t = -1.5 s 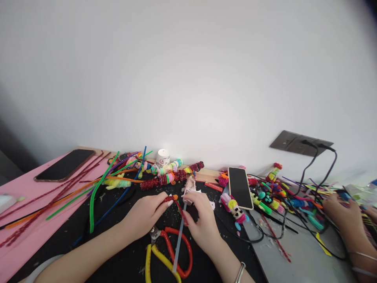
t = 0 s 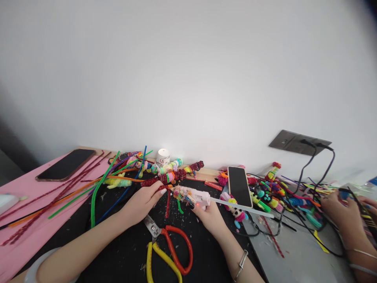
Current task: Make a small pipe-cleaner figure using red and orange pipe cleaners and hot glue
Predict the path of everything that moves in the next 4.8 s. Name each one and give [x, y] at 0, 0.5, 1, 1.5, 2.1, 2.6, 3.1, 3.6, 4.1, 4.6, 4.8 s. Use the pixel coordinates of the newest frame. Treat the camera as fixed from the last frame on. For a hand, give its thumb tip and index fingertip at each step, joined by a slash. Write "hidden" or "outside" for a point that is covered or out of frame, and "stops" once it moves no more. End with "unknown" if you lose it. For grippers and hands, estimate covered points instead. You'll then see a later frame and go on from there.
small red and orange pipe-cleaner figure: [167, 187] [167, 188] [167, 189] [168, 190] [168, 189] [167, 190] [171, 204] [173, 198] [170, 197] stops
pale pink hot glue gun: [194, 196] [194, 196] [195, 195] [196, 195] [200, 188] [196, 191] stops
left hand: [165, 189]/[162, 197] [165, 189]/[161, 197] [165, 190]/[161, 197] [166, 191]/[163, 198] [163, 192]/[164, 191] [165, 192]/[161, 199] [172, 205]/[164, 212] [172, 196]/[162, 209] [169, 188]/[167, 209] [168, 191]/[164, 205] [170, 190]/[164, 205]
right hand: [190, 204]/[185, 193] [189, 204]/[185, 192] [191, 203]/[187, 192] [192, 203]/[187, 193] [197, 195]/[194, 193] [201, 200]/[202, 186] [184, 222]/[188, 225] [188, 209]/[183, 215] [185, 210]/[179, 212] stops

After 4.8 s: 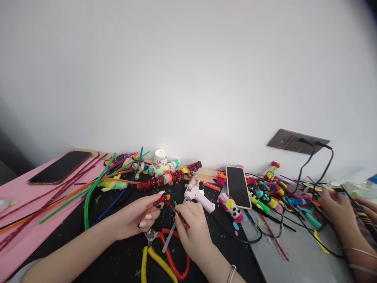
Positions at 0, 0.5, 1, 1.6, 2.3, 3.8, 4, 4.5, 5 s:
small red and orange pipe-cleaner figure: [164, 199] [167, 199] [170, 212] [173, 226] [175, 231] [170, 213] [170, 213] [168, 211] [169, 209]
left hand: [166, 192]/[160, 208] [167, 197]/[159, 213] [169, 212]/[159, 223] [169, 230]/[161, 232] [170, 238]/[163, 236] [170, 214]/[163, 222] [169, 209]/[161, 221] [169, 208]/[157, 222] [169, 210]/[164, 219]
right hand: [179, 213]/[173, 215] [179, 214]/[175, 222] [183, 214]/[178, 226] [182, 211]/[186, 228] [180, 211]/[190, 227] [181, 211]/[177, 215] [180, 213]/[175, 215] [179, 215]/[169, 213] [179, 215]/[175, 218]

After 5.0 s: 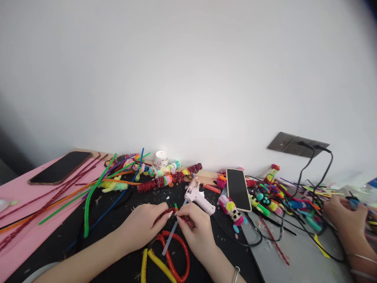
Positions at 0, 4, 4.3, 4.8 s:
small red and orange pipe-cleaner figure: [170, 211] [166, 194] [165, 194] [166, 198]
left hand: [169, 212]/[164, 221] [162, 195]/[161, 204] [162, 195]/[156, 206] [163, 198]/[155, 208]

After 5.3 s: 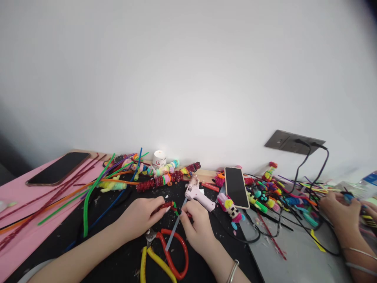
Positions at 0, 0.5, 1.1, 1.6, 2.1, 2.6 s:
small red and orange pipe-cleaner figure: [168, 205] [171, 214] [172, 219] [174, 223] [174, 225] [173, 217]
left hand: [167, 207]/[159, 213] [167, 217]/[162, 220] [168, 221]/[163, 224] [169, 224]/[163, 226] [169, 226]/[165, 227] [169, 225]/[168, 218]
right hand: [183, 210]/[184, 220] [185, 207]/[183, 217] [186, 205]/[185, 217] [186, 204]/[186, 218] [185, 205]/[187, 219] [189, 203]/[188, 216]

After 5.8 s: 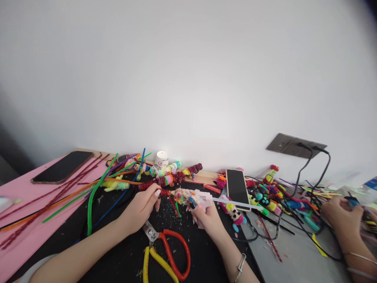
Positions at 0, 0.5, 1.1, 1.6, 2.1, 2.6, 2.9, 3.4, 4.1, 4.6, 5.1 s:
small red and orange pipe-cleaner figure: [166, 193] [166, 193] [166, 194] [170, 203] [172, 208] [175, 219] [176, 225] [178, 233] [174, 207] [173, 204] [171, 203]
left hand: [160, 191]/[161, 200] [160, 191]/[161, 201] [162, 192]/[159, 207] [168, 199]/[162, 214] [170, 205]/[165, 215] [171, 219]/[168, 225] [171, 223]/[168, 229] [174, 232]/[170, 233] [172, 202]/[170, 216] [170, 198]/[169, 212] [171, 199]/[175, 214]

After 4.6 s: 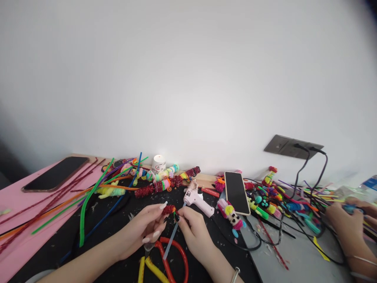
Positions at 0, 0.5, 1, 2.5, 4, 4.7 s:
small red and orange pipe-cleaner figure: [170, 210] [168, 209] [168, 211] [171, 205] [174, 202] [175, 203]
left hand: [166, 204]/[166, 219] [167, 206]/[171, 221] [168, 208]/[169, 220] [169, 203]/[174, 203] [173, 199]/[177, 201] [173, 201]/[175, 202]

